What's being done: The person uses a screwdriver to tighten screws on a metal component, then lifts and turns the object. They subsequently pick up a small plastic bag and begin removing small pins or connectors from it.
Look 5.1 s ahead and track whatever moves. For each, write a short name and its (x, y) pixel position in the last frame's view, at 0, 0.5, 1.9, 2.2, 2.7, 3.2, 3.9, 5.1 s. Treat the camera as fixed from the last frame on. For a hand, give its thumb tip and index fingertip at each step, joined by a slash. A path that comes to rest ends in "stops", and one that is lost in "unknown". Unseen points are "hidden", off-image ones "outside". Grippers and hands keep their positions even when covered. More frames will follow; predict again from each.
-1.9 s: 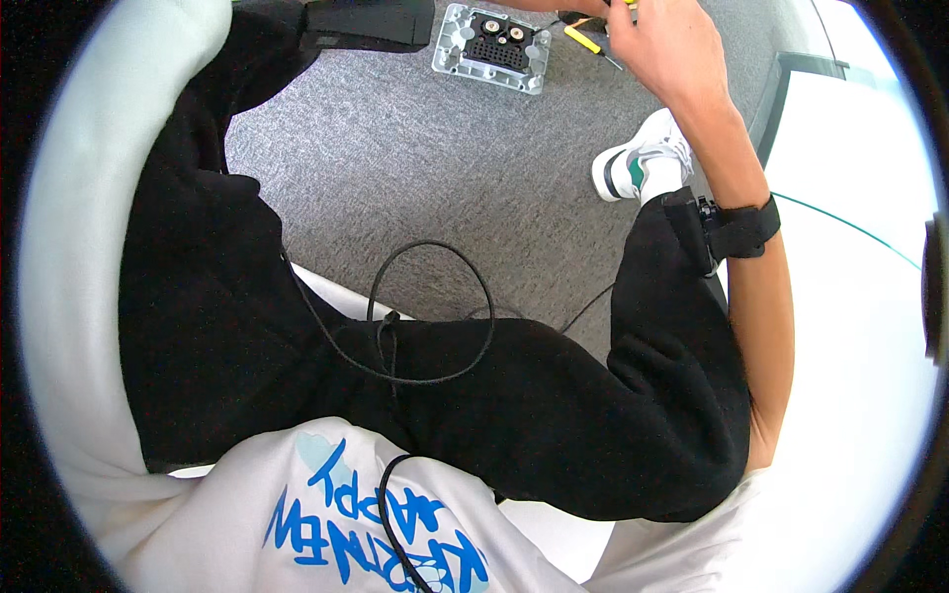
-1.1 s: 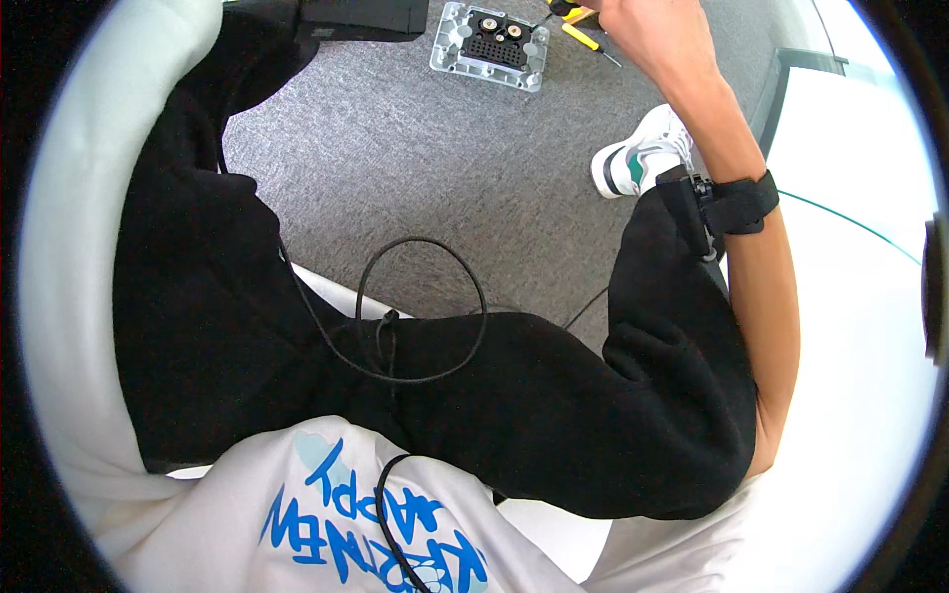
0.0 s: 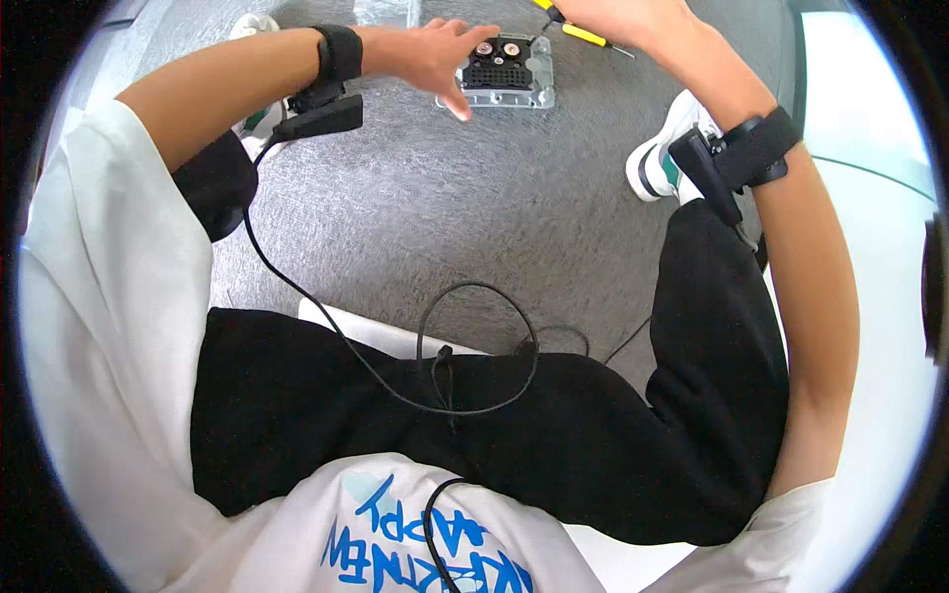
grey metal connector housing with black insert: (498, 71) (493, 73) (447, 172) (447, 172) (447, 172) (447, 172) (452, 170) (462, 173)
black and yellow handled screwdriver: (556, 13) (551, 25) (521, 112) (515, 110) (503, 139) (488, 126) (490, 143) (517, 151)
left hand: (451, 111)/(495, 28) (463, 98)/(487, 32) (399, 147)/(408, 127) (474, 80)/(475, 76) (425, 108)/(425, 94) (410, 133)/(443, 93) (397, 200)/(464, 115) (409, 199)/(479, 121)
right hand: outside (552, 5)/outside (531, 132)/(534, 80) (514, 97)/(552, 69) (525, 162)/(511, 104) (518, 139)/(491, 95) (527, 161)/(508, 127) (561, 155)/(537, 138)

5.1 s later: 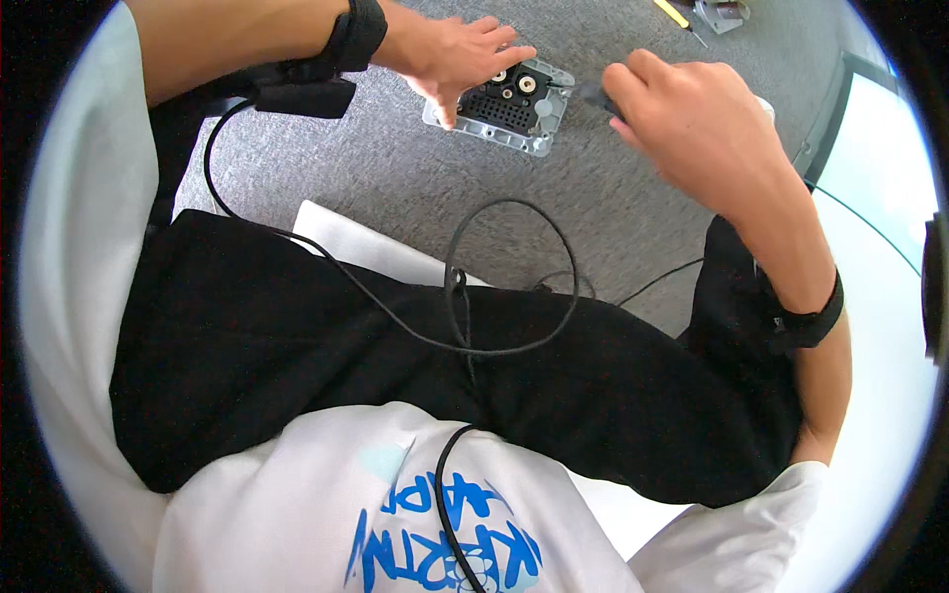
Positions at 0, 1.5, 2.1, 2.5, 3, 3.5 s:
grey metal connector housing with black insert: (501, 101) (493, 101) (496, 101) (498, 97) (499, 92) (478, 86)
black and yellow handled screwdriver: (601, 96) (604, 99) (621, 123) (626, 121) (632, 120) (629, 113)
left hand: (437, 115)/(537, 54) (430, 118)/(528, 62) (438, 122)/(524, 63) (444, 118)/(541, 66) (445, 109)/(538, 63) (407, 91)/(523, 53)
right hand: (642, 115)/(628, 91) (635, 132)/(624, 100) (651, 155)/(645, 127) (659, 152)/(650, 122) (661, 151)/(661, 138) (660, 150)/(661, 141)

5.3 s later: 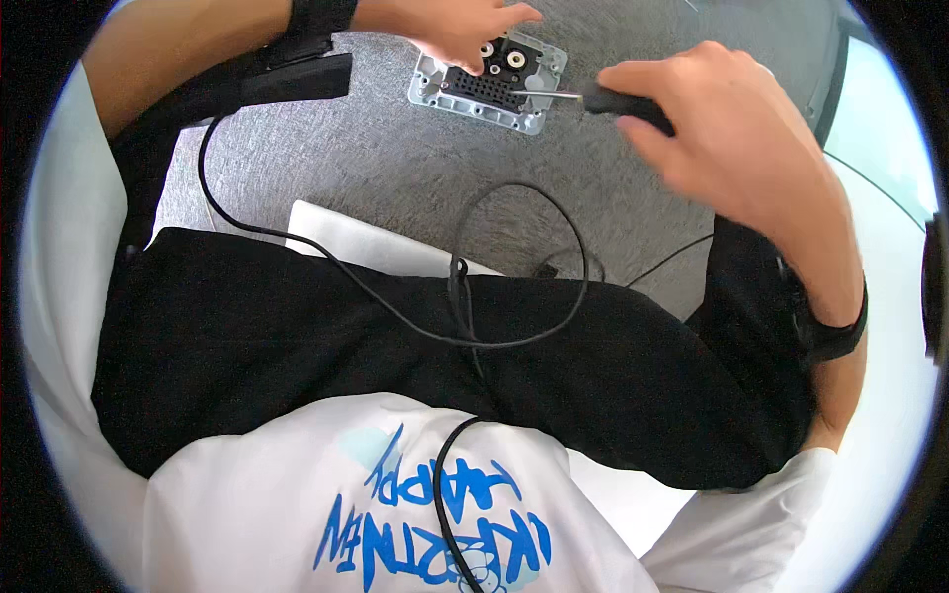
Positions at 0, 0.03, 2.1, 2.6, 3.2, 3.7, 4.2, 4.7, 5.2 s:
grey metal connector housing with black insert: (488, 80) (488, 80) (491, 92) (493, 86) (486, 86) (495, 84) (491, 79) (485, 77) (477, 61)
black and yellow handled screwdriver: (608, 102) (595, 101) (577, 120) (558, 115) (662, 25) (542, 139) stops
left hand: (466, 70)/(528, 24) (465, 69)/(524, 21) (450, 81)/(475, 52) (449, 81)/(480, 34) (464, 101)/(468, 14) (475, 99)/(487, 21) (470, 93)/(454, 15) (473, 65)/(452, 14) (459, 40)/outside
right hand: (650, 115)/(633, 79) (639, 116)/(619, 78) (612, 141)/(598, 107) (596, 147)/(600, 131) (667, 67)/(663, 29) (603, 88)/(596, 37) (531, 106)/(572, 52) (522, 76)/(545, 46) (534, 63)/(539, 27)

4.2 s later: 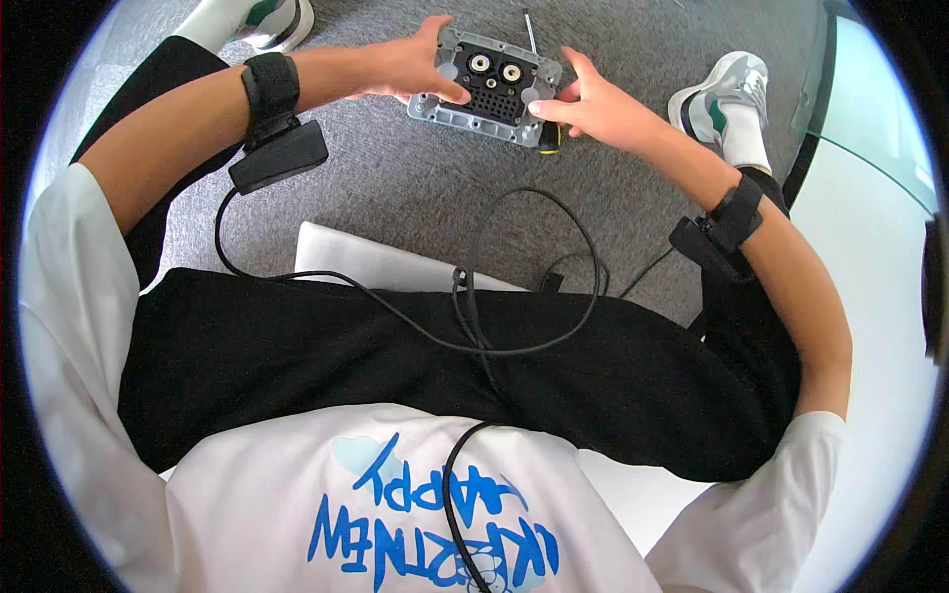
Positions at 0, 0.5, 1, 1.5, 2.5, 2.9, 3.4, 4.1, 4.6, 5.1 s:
grey metal connector housing with black insert: (486, 87) (480, 86) (471, 69) (463, 79) (465, 73) (470, 69) (487, 70) (510, 68) (520, 36) (520, 78)
left hand: (466, 102)/(446, 28) (467, 74)/(444, 27) (451, 49)/outside outside (436, 70)/(407, 68) (443, 50)/(403, 30) (443, 36)/(421, 32) (477, 37)/(470, 66) (450, 28)/(454, 30) (525, 28)/(483, 38)
right hand: (527, 111)/(564, 57) (516, 82)/(537, 53) (526, 67)/(529, 33) (553, 95)/(537, 69) (478, 86)/(527, 34) (477, 89)/(521, 31) (512, 87)/(521, 70) (511, 119)/(540, 67) (557, 66)/(566, 22) (572, 49)/(541, 56)

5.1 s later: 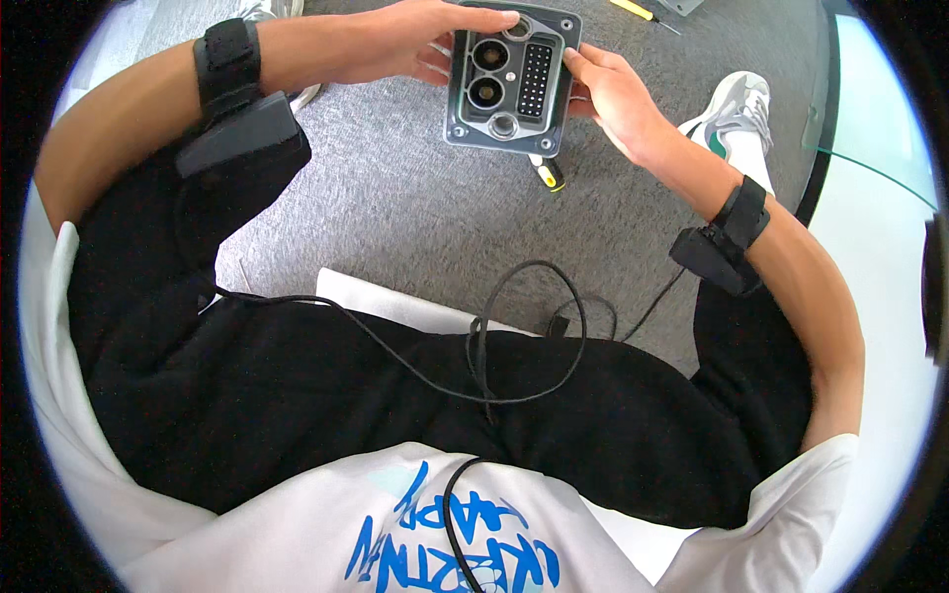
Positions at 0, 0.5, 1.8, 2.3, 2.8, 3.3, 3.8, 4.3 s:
grey metal connector housing with black insert: (513, 79) (499, 61) (512, 63) (508, 73) (497, 72) (503, 77) (495, 81) (496, 91)
left hand: (508, 27)/(480, 43) (553, 3)/(491, 14) outside/(530, 16) outside/(542, 15) outside/(532, 11) (563, 6)/(497, 2) (534, 58)/(464, 1) (536, 75)/(470, 6)
right hand: (562, 48)/(535, 58) (580, 6)/(523, 29) (545, 77)/(528, 26) (530, 73)/(527, 30) (515, 97)/(521, 29) (529, 114)/(524, 36) (547, 66)/(524, 55) (545, 87)/(534, 74)

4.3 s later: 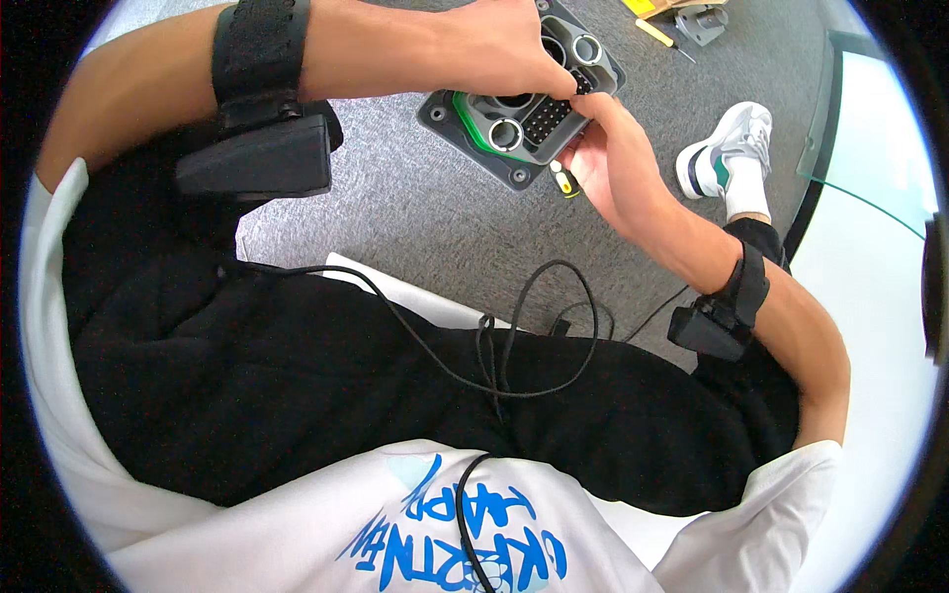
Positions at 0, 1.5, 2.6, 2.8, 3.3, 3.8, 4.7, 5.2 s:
grey metal connector housing with black insert: (522, 95) (526, 100) (528, 85) (529, 82) (530, 80) (528, 82) (558, 68) (556, 66)
left hand: (565, 84)/(505, 13) (570, 77)/(502, 13) (572, 44)/(495, 10) (570, 36)/(507, 5) (581, 46)/(501, 5) (573, 48)/(503, 2) (592, 20)/outside (589, 17)/outside
right hand: (569, 96)/(557, 83) (582, 88)/(561, 82) (604, 49)/(550, 47) (609, 41)/(546, 42) (596, 57)/(555, 51) (597, 62)/(555, 56) (617, 45)/(578, 40) (614, 56)/(583, 39)

